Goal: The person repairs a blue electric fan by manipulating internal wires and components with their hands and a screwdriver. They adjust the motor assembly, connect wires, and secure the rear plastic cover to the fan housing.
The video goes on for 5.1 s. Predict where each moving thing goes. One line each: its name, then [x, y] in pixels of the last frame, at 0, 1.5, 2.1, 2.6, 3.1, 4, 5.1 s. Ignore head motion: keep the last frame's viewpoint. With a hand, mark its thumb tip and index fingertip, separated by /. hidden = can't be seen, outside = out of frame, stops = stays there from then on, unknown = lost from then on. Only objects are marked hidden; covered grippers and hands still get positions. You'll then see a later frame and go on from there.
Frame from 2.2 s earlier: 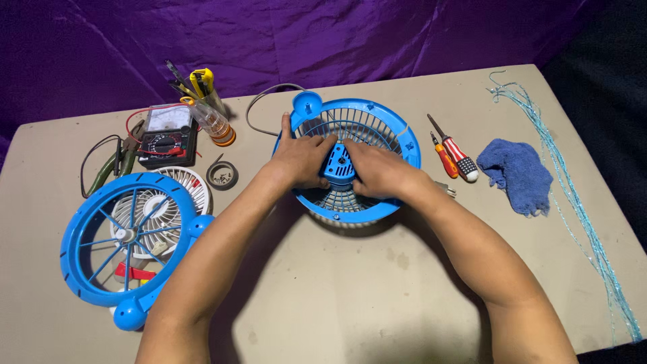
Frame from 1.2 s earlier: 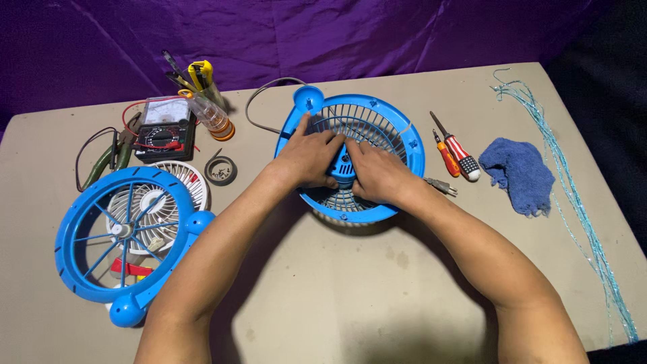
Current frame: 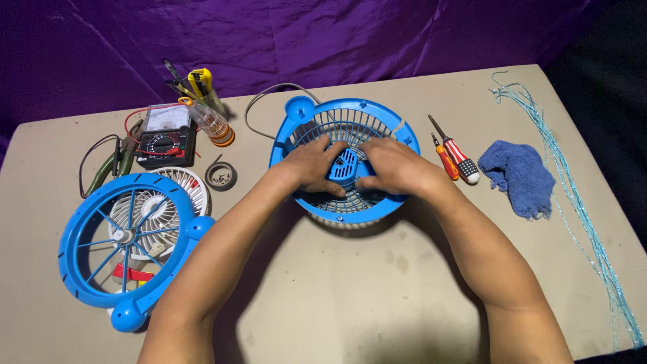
right hand: [360, 187]/[362, 146] [369, 193]/[371, 164] [374, 186]/[371, 158] [373, 185]/[370, 151] [370, 188]/[370, 155] [367, 191]/[367, 156] [363, 195]/[366, 164]

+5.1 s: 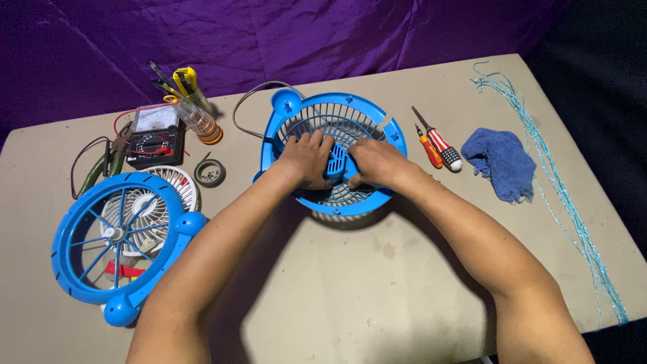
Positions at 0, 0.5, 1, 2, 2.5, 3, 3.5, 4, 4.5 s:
screwdriver with stars-and-stripes handle: [440, 143] [440, 143] [440, 143] [438, 137] [444, 136] [434, 86] [387, 105] [385, 104] [380, 113]
left hand: [328, 189]/[329, 138] [326, 195]/[330, 137] [317, 178]/[318, 152] [318, 176]/[329, 136] [327, 178]/[331, 138] [325, 181]/[353, 148] stops
right hand: [353, 190]/[355, 160] [352, 191]/[351, 159] [355, 190]/[352, 159] [428, 149]/[441, 132] [447, 148]/[455, 137] [444, 70]/[463, 46] [387, 98]/[398, 72] [386, 99]/[392, 70] [388, 100]/[376, 77]

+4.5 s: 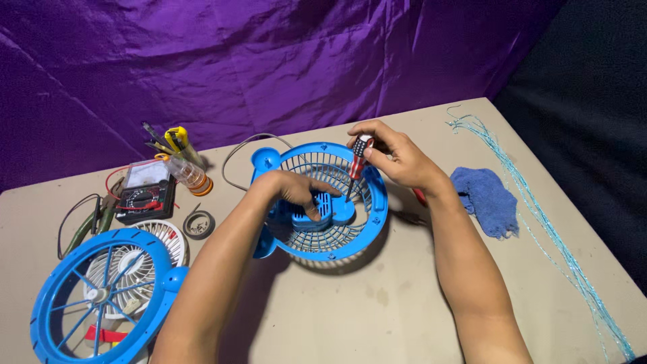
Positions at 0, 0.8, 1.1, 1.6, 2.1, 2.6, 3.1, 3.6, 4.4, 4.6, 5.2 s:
right hand: [364, 151]/[352, 131] [347, 158]/[341, 141] [349, 149]/[346, 142] [341, 155]/[334, 140] [337, 160]/[347, 143] [340, 148]/[342, 140] [344, 159]/[354, 148] [346, 151]/[355, 140] [348, 146]/[353, 138] [341, 156]/[350, 144] [334, 152]/[355, 149]

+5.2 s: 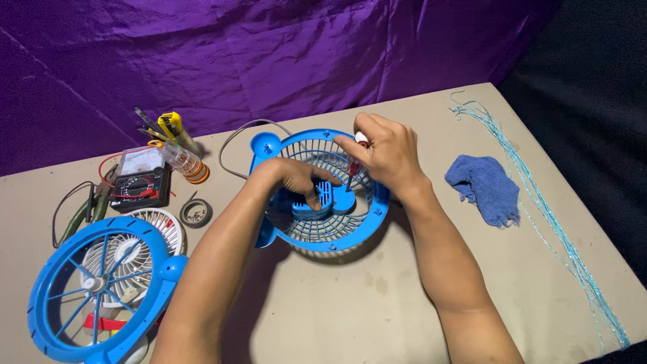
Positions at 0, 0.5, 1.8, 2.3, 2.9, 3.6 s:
screwdriver with stars-and-stripes handle: [356, 161] [352, 157] [342, 159] [341, 160] [355, 175] [341, 179]
right hand: [336, 140]/[358, 136] [333, 141]/[354, 134] [338, 153]/[341, 142] [338, 153]/[340, 143] [343, 169]/[355, 150] [338, 176]/[333, 157]

